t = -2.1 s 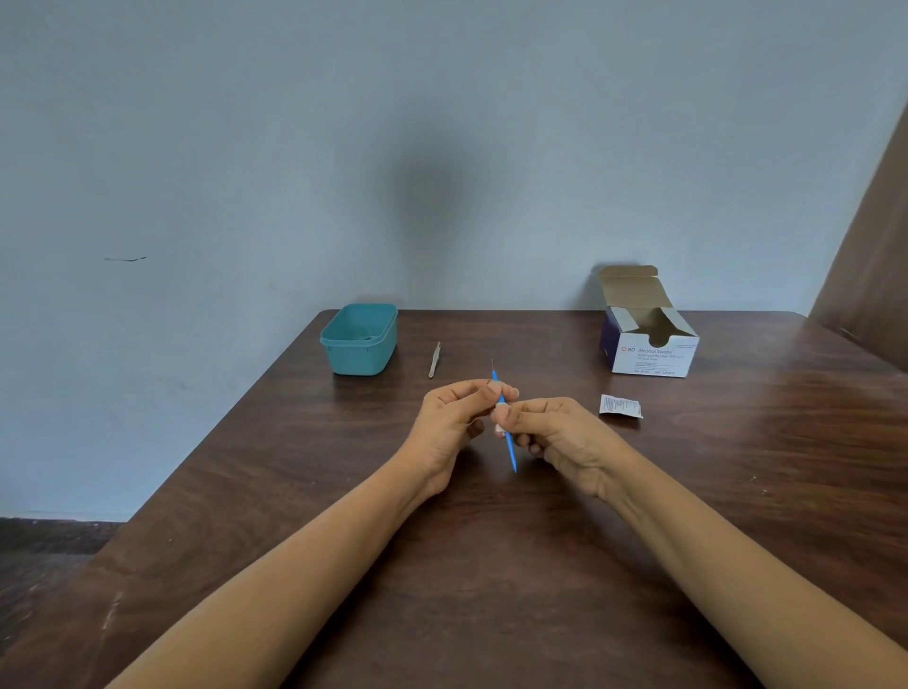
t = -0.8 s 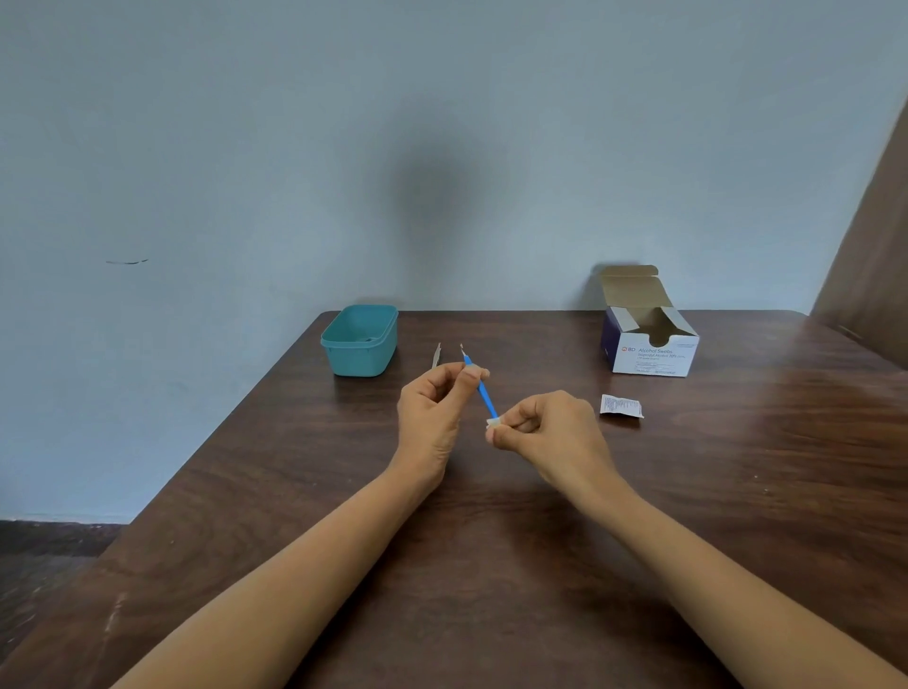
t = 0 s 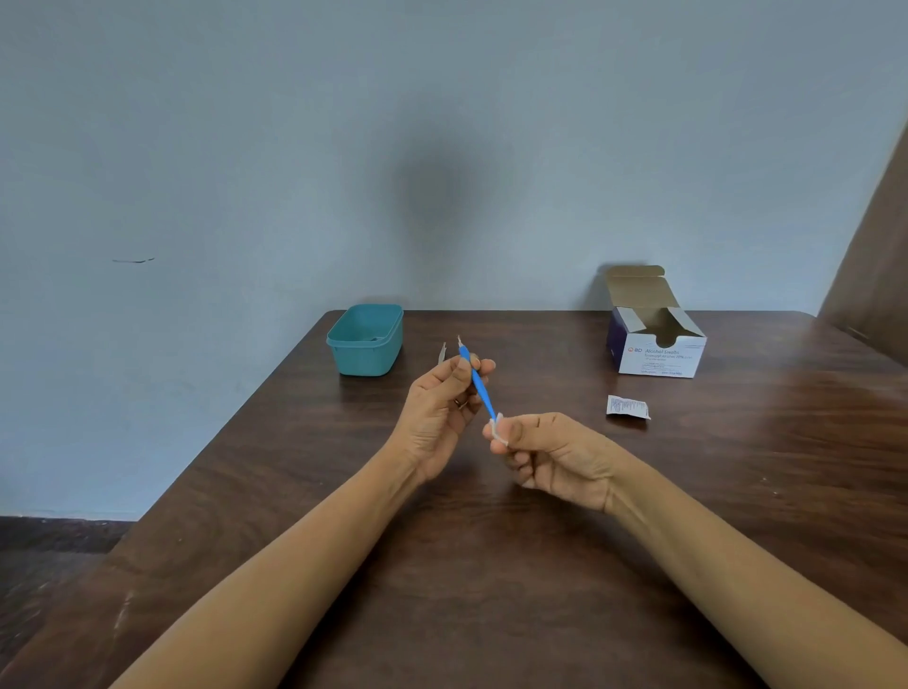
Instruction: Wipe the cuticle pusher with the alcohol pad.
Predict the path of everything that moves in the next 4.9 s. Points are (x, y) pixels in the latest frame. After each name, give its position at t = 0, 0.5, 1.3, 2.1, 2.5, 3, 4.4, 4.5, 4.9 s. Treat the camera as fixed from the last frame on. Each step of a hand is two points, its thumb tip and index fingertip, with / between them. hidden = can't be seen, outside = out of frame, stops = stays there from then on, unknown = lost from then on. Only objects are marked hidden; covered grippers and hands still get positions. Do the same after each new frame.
blue cuticle pusher: (481, 388) (481, 388) (504, 404) (549, 371) (546, 373) (553, 373) (531, 374) (500, 353) (372, 316)
white alcohol pad: (499, 429) (503, 419) (504, 414) (543, 378) (540, 377) (552, 368) (607, 362) (588, 367) (519, 371)
left hand: (473, 365)/(484, 361) (469, 364)/(483, 364) (496, 380)/(516, 383) (533, 403)/(548, 418) (536, 412)/(548, 423) (538, 412)/(548, 423) (511, 407)/(510, 420) (486, 385)/(486, 398) (364, 335)/(366, 348)
right hand: (492, 427)/(481, 440) (494, 416)/(499, 418) (497, 403)/(487, 418) (540, 370)/(529, 374) (536, 372)/(524, 375) (549, 360)/(541, 360) (605, 352)/(606, 357) (583, 360)/(584, 365) (517, 364)/(518, 369)

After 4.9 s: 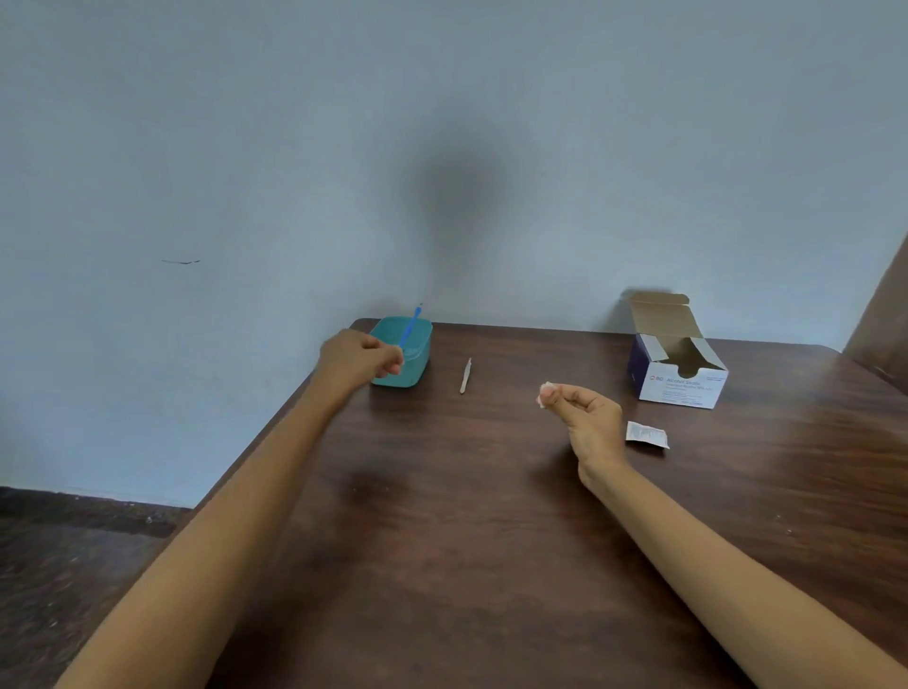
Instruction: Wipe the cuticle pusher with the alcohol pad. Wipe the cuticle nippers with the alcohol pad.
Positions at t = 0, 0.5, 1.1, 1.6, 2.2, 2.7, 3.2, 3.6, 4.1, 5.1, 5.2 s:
blue cuticle pusher: (407, 334) hidden hidden hidden (397, 350) (397, 350) (397, 350) hidden hidden hidden hidden
white alcohol pad: (543, 395) (495, 373) (494, 374) (500, 371) (509, 369) (525, 365) (549, 386) (560, 393) (552, 396) stops
metal tweezer-style nippers: (465, 375) (465, 375) (465, 375) (465, 375) (473, 367) (479, 361) (513, 397) (536, 415) (533, 422) stops
left hand: (399, 352)/(400, 364) (377, 341)/(381, 339) (378, 340)/(376, 336) (421, 313)/(416, 315) (451, 380)/(449, 375) (469, 378)/(465, 384) (499, 413)/(503, 425) (514, 429)/(518, 440) (516, 430)/(518, 442) (524, 433)/(526, 442) (525, 434)/(528, 443)
right hand: (542, 388)/(543, 393) (494, 364)/(499, 369) (491, 366)/(496, 371) (498, 363)/(503, 365) (510, 362)/(513, 365) (522, 360)/(522, 363) (544, 386)/(545, 381) (553, 397)/(556, 391) (551, 399)/(545, 393) (544, 408)/(538, 403) (542, 403)/(537, 403)

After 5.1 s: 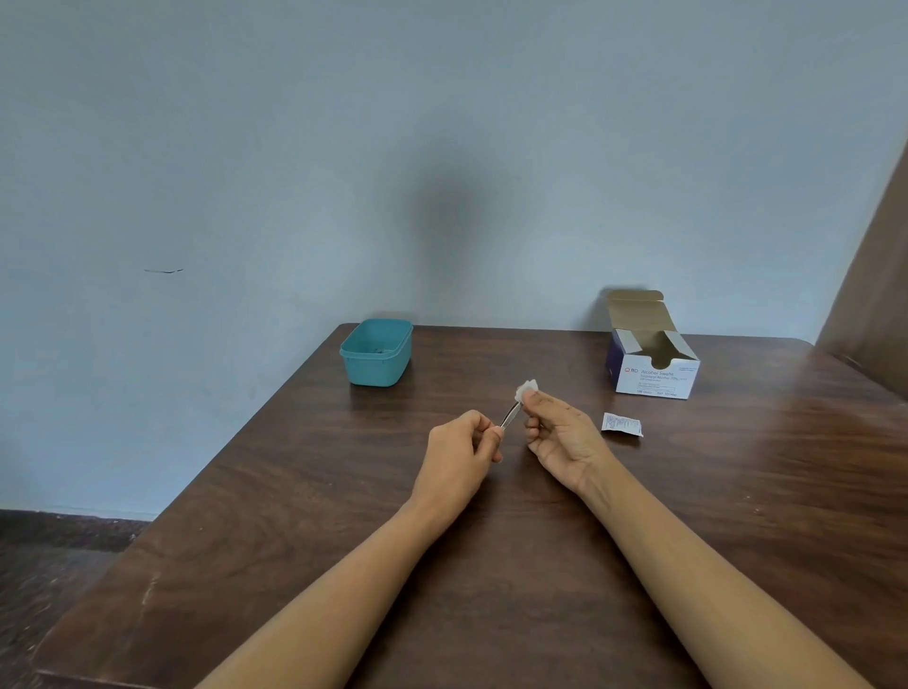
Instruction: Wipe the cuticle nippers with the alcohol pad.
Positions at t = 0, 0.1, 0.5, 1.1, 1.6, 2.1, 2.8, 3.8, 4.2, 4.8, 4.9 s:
left hand: (499, 423)/(501, 432) (500, 424)/(503, 434) (512, 430)/(517, 445) (510, 431)/(517, 452) stops
right hand: (518, 398)/(514, 395) (516, 394)/(513, 395) (530, 383)/(524, 388) (525, 389)/(527, 392) (523, 398)/(520, 393) (527, 390)/(524, 392) (520, 395)/(521, 396) (515, 405)/(510, 401) (519, 392)/(520, 399) (529, 386)/(532, 395) (531, 387)/(531, 392)

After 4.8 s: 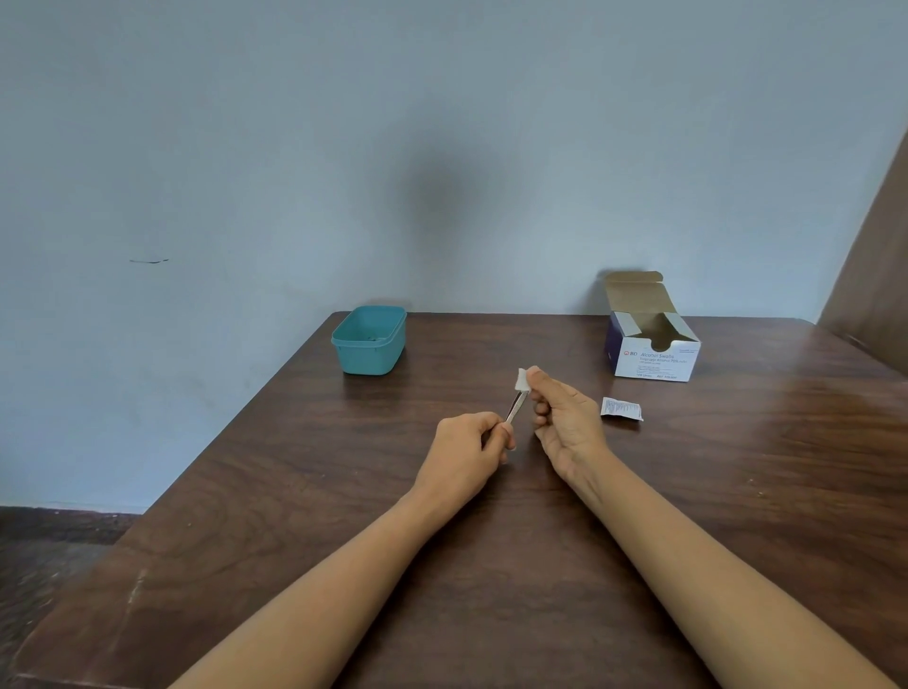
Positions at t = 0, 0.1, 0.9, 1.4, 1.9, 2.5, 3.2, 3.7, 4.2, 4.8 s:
white alcohol pad: (522, 379) (524, 379) (508, 389) (502, 394) (522, 388) (504, 400) stops
metal tweezer-style nippers: (515, 406) (515, 407) (506, 405) (505, 397) (513, 410) (510, 390) (513, 385) (517, 379) (511, 378) (505, 377)
left hand: (505, 419)/(514, 442) (506, 419)/(513, 443) (499, 417)/(508, 439) (496, 415)/(506, 433) (509, 420)/(515, 442) (503, 415)/(510, 432) (495, 415)/(495, 430) (505, 405)/(500, 412) (498, 410)/(498, 422) (501, 414)/(498, 426)
right hand: (525, 372)/(529, 381) (528, 372)/(527, 378) (511, 383)/(509, 388) (497, 393)/(505, 392) (521, 377)/(517, 388) (500, 388)/(498, 402) (498, 394)/(499, 404) (504, 389)/(496, 406) (499, 388)/(490, 404) (494, 393)/(489, 412)

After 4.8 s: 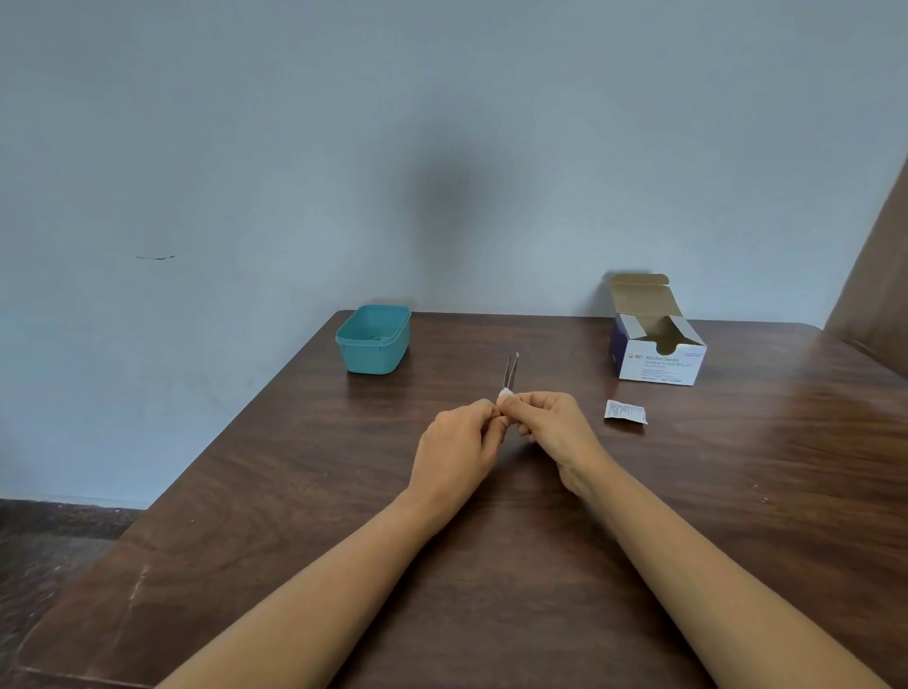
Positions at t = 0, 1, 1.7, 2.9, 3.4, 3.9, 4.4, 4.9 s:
white alcohol pad: (505, 398) (541, 384) (552, 363) (536, 383) (553, 383) (546, 381) stops
metal tweezer-style nippers: (509, 378) (522, 411) (511, 386) (525, 411) (541, 408) (534, 406) stops
left hand: (505, 415)/(502, 426) (507, 420)/(498, 432) (493, 409)/(504, 433) (515, 423)/(520, 455) (525, 420)/(520, 448) (521, 419)/(523, 447) stops
right hand: (498, 394)/(493, 413) (545, 374)/(541, 388) (555, 367)/(553, 364) (535, 382)/(535, 383) (559, 371)/(554, 381) (543, 373)/(543, 378) (538, 381)/(540, 373) (540, 378)/(534, 379)

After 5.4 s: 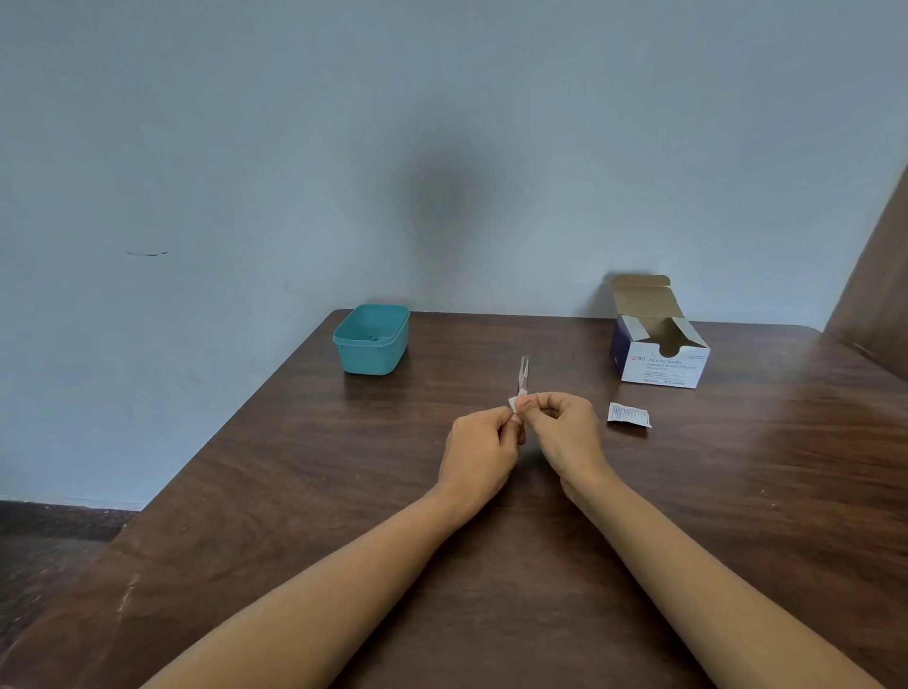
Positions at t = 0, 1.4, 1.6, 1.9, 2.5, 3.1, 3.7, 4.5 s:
white alcohol pad: (516, 405) (523, 398) (534, 394) (556, 379) (519, 397) (529, 390) (566, 372) (523, 381)
metal tweezer-style nippers: (522, 384) (532, 378) (539, 382) (544, 405) (522, 377) (533, 379) (552, 402) (525, 364)
left hand: (515, 416)/(526, 441) (519, 408)/(525, 428) (526, 413)/(529, 434) (538, 420)/(536, 439) (516, 410)/(521, 426) (524, 413)/(522, 432) (541, 421)/(532, 439) (517, 396)/(529, 425)
right hand: (518, 395)/(512, 406) (523, 395)/(516, 415) (531, 384)/(529, 411) (554, 368)/(548, 398) (515, 390)/(513, 419) (528, 382)/(523, 402) (575, 361)/(563, 371) (531, 381)/(523, 382)

